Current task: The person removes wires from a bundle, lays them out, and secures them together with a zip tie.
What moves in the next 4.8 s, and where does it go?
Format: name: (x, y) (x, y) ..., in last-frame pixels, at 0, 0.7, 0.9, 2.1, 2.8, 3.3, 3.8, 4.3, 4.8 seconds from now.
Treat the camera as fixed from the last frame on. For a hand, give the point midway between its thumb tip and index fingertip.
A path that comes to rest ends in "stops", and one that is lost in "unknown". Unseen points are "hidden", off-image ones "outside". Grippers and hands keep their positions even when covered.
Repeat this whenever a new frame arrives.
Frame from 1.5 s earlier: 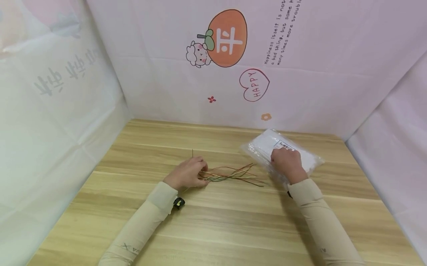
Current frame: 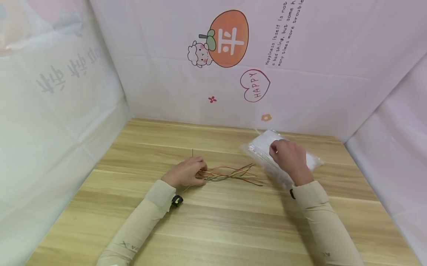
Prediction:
white zip tie: (267, 142) (254, 141) (246, 146) (243, 180) (232, 184) (230, 181) (233, 180) (234, 177) (225, 171)
right hand: (276, 150) (265, 149) (261, 156) (255, 191) (249, 186) (241, 183) (246, 184) (246, 185) (235, 180)

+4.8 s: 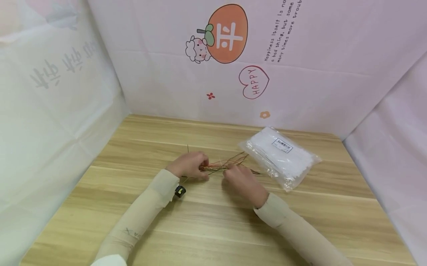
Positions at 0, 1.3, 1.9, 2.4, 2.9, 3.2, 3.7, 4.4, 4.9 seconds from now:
white zip tie: (223, 168) (218, 170) (214, 162) (217, 161) stops
left hand: (212, 173) (214, 171) (209, 156) (216, 155) (219, 155) (219, 155) (218, 150) (222, 150) (222, 155)
right hand: (233, 177) (230, 179) (227, 178) (227, 178) (226, 177) (227, 177) (228, 178) (227, 166) (222, 155)

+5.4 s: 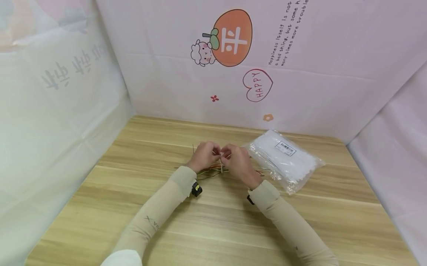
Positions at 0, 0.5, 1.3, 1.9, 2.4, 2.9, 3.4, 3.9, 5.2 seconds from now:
white zip tie: (222, 164) (222, 164) (223, 165) (222, 165) (224, 164) (223, 164) (224, 157) (222, 159) (223, 142)
left hand: (226, 156) (225, 156) (226, 156) (227, 156) (227, 159) (227, 158) (227, 163) (227, 162) (224, 167)
right hand: (225, 155) (224, 154) (225, 154) (226, 153) (231, 155) (226, 153) (229, 145) (228, 154) (229, 139)

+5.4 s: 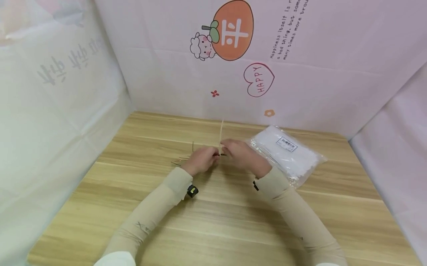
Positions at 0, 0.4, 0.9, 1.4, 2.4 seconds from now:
bundle of thin colored wires: (220, 154) (218, 150) (218, 149) (218, 152) (210, 156)
white zip tie: (221, 137) (220, 132) (220, 128) (219, 132) (210, 146)
left hand: (223, 159) (222, 152) (216, 151) (204, 155) (181, 157)
right hand: (226, 148) (227, 153) (230, 153) (241, 156) (249, 159)

